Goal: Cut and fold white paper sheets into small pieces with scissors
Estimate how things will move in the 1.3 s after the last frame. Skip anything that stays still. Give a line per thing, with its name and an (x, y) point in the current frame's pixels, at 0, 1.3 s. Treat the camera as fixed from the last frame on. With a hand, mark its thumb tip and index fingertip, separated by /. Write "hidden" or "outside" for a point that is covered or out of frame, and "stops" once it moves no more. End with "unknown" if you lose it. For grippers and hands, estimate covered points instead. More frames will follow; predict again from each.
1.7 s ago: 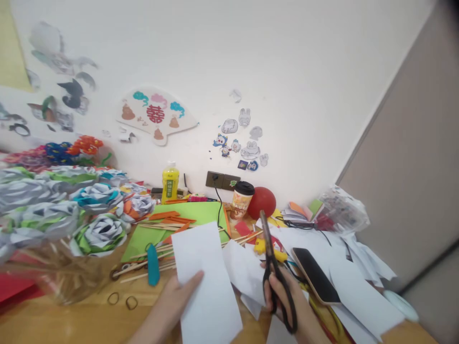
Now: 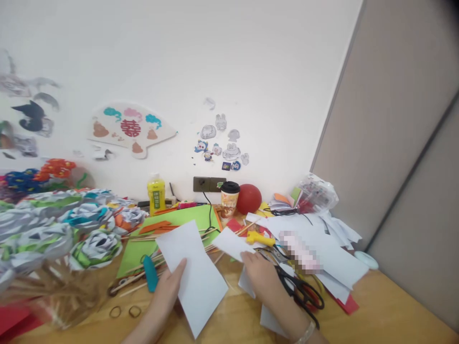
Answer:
large white paper sheet: (193, 274) (218, 283)
right hand: (254, 266)/(244, 254) (247, 269)/(242, 267)

